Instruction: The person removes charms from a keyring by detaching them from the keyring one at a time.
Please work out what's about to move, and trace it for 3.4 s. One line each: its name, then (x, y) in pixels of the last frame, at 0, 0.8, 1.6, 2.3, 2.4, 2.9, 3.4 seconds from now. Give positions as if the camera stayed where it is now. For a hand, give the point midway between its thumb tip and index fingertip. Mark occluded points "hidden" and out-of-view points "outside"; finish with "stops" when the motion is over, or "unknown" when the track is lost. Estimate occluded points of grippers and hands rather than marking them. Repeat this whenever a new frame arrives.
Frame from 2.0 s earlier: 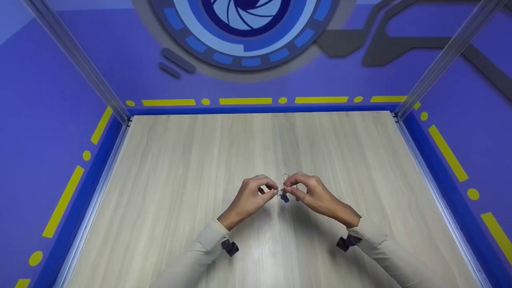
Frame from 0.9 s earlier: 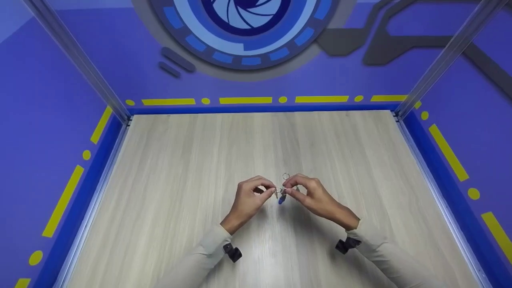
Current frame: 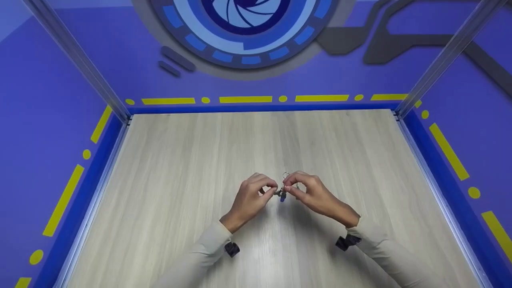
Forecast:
small metal keyring with keys: (278, 192) (277, 192) (267, 189) (255, 197) (253, 199) (248, 206) (245, 205)
blue elephant charm with ring: (282, 196) (282, 198) (272, 200) (269, 195) (268, 195) (261, 194) (261, 194)
left hand: (279, 190) (279, 189) (268, 187) (255, 196) (254, 198) (250, 205) (246, 204)
right hand: (287, 192) (285, 193) (275, 195) (271, 186) (270, 185) (274, 181) (295, 179)

